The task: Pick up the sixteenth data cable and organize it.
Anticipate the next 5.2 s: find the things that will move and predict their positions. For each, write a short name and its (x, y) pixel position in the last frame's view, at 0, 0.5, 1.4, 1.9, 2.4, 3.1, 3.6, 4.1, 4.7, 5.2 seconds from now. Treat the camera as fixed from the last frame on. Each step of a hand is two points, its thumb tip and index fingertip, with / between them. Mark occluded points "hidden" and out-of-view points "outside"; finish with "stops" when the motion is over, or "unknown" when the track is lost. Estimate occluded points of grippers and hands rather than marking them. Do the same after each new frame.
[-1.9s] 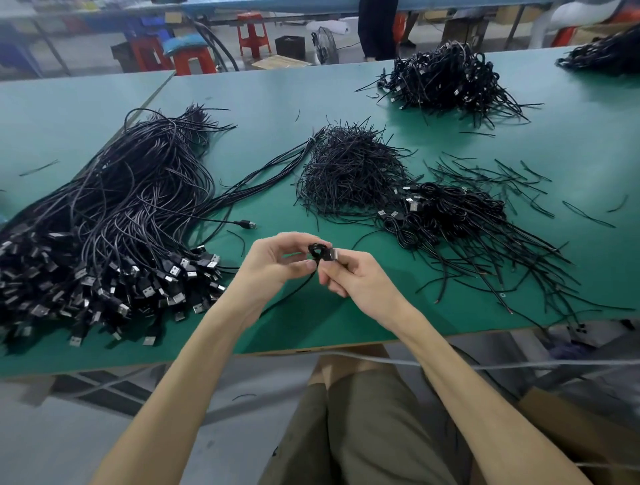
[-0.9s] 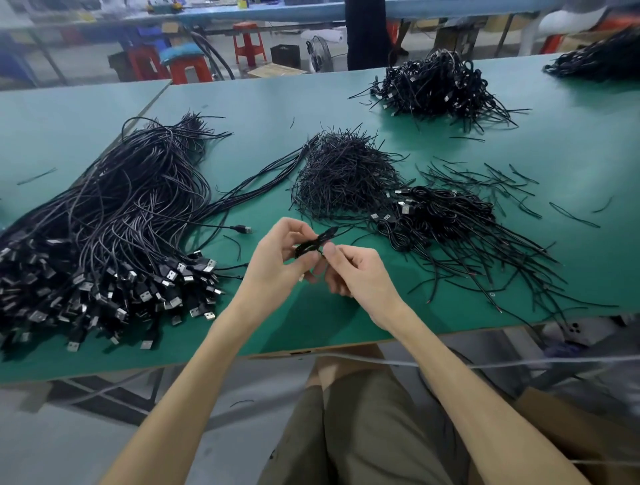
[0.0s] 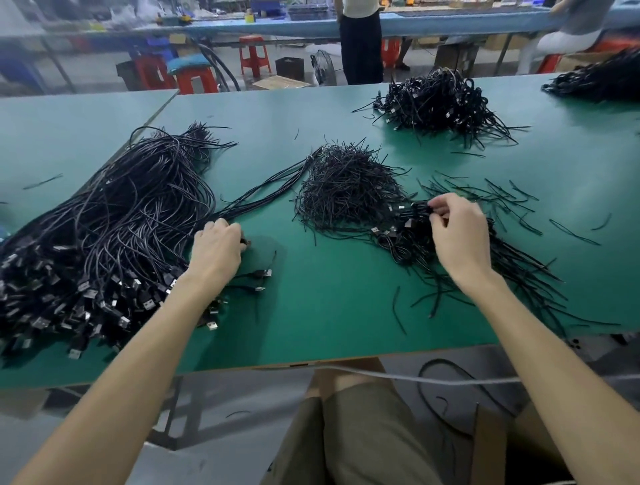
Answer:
black USB data cable: (240, 241) (270, 230) (321, 261) (342, 278) (316, 257) (314, 258) (303, 258) (328, 265) (291, 258) (307, 266)
left hand: (240, 243)/(235, 233) (267, 236)/(277, 231) (294, 194)/(317, 209) (341, 285)/(324, 311) (315, 244)/(342, 248) (312, 267)/(325, 274) (287, 239)/(319, 229) (319, 270)/(319, 289) (276, 238)/(305, 233) (301, 243)/(318, 254)
right hand: (436, 212)/(431, 203) (349, 245)/(342, 217) (326, 268)/(331, 283) (342, 269)/(370, 284) (335, 236)/(337, 273) (337, 242)/(357, 275) (327, 247)/(337, 288) (329, 246)/(355, 273) (309, 266)/(317, 289) (307, 282)/(306, 244)

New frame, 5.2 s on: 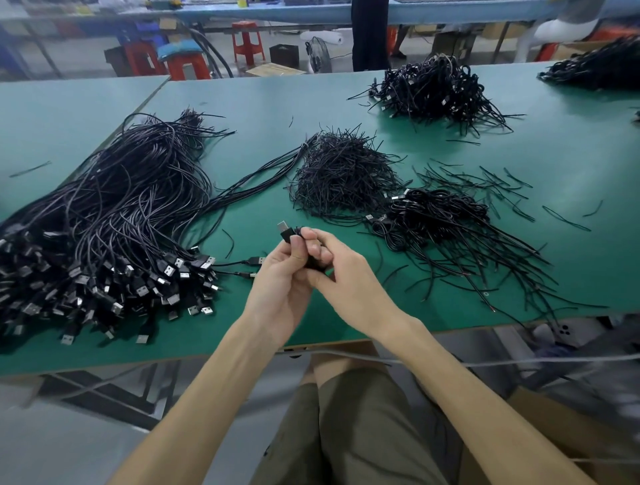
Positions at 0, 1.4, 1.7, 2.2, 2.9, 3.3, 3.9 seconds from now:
black USB data cable: (305, 255) (335, 268) (318, 235) (300, 217) (307, 225) (323, 234) (315, 237)
left hand: (298, 232)/(316, 243) (334, 263)/(319, 289) (310, 234)/(299, 263) (291, 221)/(300, 248) (296, 227)/(299, 255) (311, 233)/(311, 261) (302, 231)/(303, 264)
right hand: (305, 272)/(303, 233) (340, 276)/(334, 266) (370, 248)/(386, 235) (376, 247)/(408, 243) (349, 244)/(348, 247) (327, 241)/(333, 242) (309, 247)/(323, 228)

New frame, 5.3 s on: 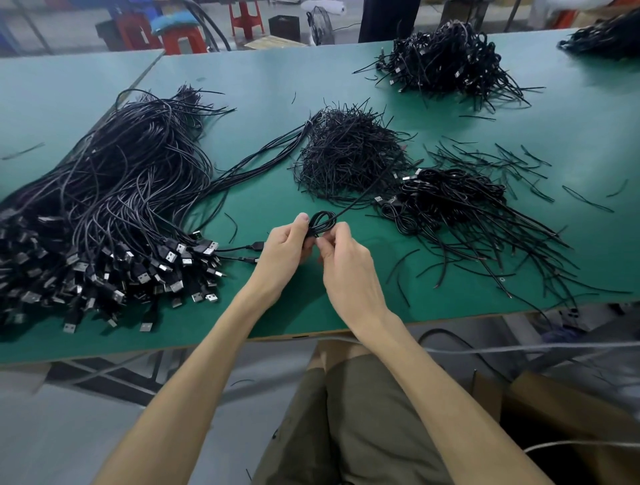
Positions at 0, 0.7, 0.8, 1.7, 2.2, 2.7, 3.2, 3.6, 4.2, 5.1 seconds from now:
black USB data cable: (319, 225) (324, 227) (323, 229) (327, 225) (329, 227) (327, 238) (324, 235) (318, 246) (322, 237) (341, 226)
left hand: (303, 215)/(301, 247) (312, 215)/(307, 259) (314, 215)/(310, 251) (317, 222)/(331, 228) (323, 224)/(328, 246) (321, 224)/(331, 232) (316, 238)/(335, 207) (308, 246)/(342, 220) (305, 227)/(319, 226) (339, 221)/(331, 230)
right hand: (321, 238)/(324, 247) (327, 244)/(334, 251) (328, 244)/(334, 251) (333, 234)/(331, 239) (337, 235)/(340, 245) (338, 239)/(342, 247) (338, 238)/(342, 247) (331, 241)/(336, 251) (329, 238)/(331, 244) (336, 237)/(341, 243)

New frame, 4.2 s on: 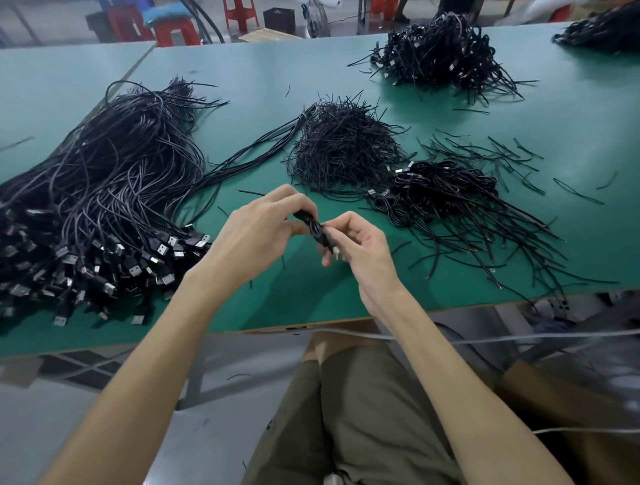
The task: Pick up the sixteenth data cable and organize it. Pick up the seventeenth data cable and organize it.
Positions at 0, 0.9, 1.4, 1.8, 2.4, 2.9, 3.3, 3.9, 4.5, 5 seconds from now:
black USB data cable: (316, 229) (335, 218) (316, 229) (322, 230) (334, 210) (322, 231) (322, 230) (322, 223) (327, 212) (373, 180)
left hand: (299, 219)/(313, 217) (333, 213)/(325, 222) (322, 209)/(310, 230) (294, 234)/(330, 223) (331, 213)/(320, 217) (301, 218)/(336, 213) (327, 242)/(332, 218) (332, 214)/(318, 222) (324, 214)/(319, 215) (300, 224)/(297, 210)
right hand: (323, 230)/(325, 236) (330, 229)/(335, 235) (327, 234)/(329, 241) (330, 233)/(331, 240) (325, 230)/(328, 240) (330, 234)/(333, 240) (328, 233)/(331, 240) (331, 228)/(334, 237) (332, 221)/(332, 221) (381, 190)/(378, 194)

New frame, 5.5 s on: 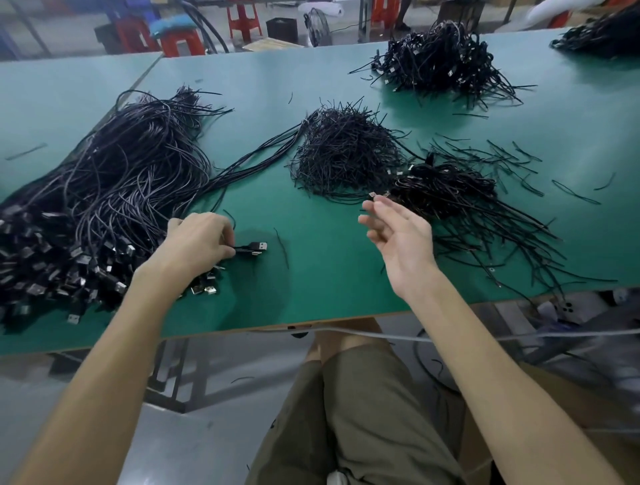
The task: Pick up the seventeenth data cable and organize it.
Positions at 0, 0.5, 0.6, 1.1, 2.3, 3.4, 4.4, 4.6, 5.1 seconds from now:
black USB data cable: (238, 249) (322, 247) (351, 242) (329, 213) (321, 249) (297, 221) (311, 255) (319, 243) (306, 243)
left hand: (233, 249)/(231, 244) (304, 251)/(305, 248) (338, 249)/(336, 248) (327, 176)/(351, 194) (329, 260)/(304, 277) (314, 230)/(310, 201) (324, 269)/(307, 290) (330, 260)/(305, 267) (321, 256)/(323, 224)
right hand: (377, 207)/(377, 200) (339, 218)/(333, 223) (348, 210)/(330, 231) (342, 216)/(324, 217) (320, 241)/(321, 257) (324, 237)/(315, 244) (314, 237)/(319, 262) (332, 225)/(327, 246) (329, 227)/(320, 248)

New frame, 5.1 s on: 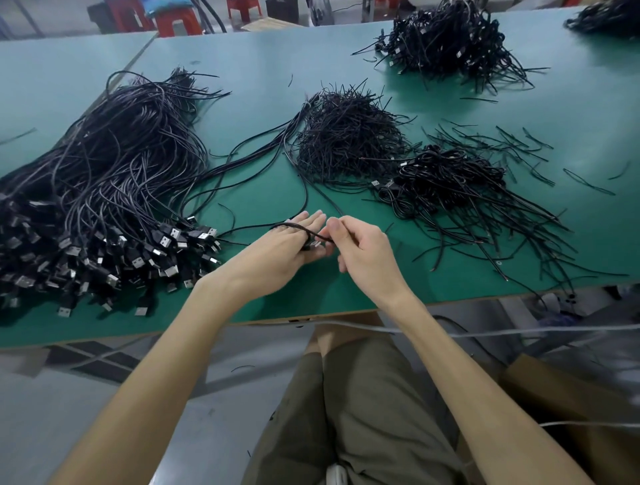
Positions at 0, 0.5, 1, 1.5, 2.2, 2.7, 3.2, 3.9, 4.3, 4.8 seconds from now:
black USB data cable: (307, 234) (293, 205) (319, 259) (296, 221) (292, 220) (296, 224) (329, 228) (330, 227) (343, 215) (341, 211)
left hand: (322, 248)/(325, 214) (292, 173)/(317, 208) (320, 274)/(300, 291) (317, 226)/(323, 202) (284, 183)/(295, 200) (290, 191)/(303, 200) (325, 212)/(349, 216) (331, 215)/(354, 222) (349, 209)/(368, 214) (357, 214)/(366, 231)
right hand: (331, 218)/(322, 240) (314, 234)/(312, 259) (314, 252)/(310, 254) (327, 223)/(324, 255) (307, 240)/(315, 228) (318, 241)/(314, 215) (317, 238)/(316, 223) (323, 237)/(318, 210) (337, 223)/(338, 196) (336, 232)/(336, 201)

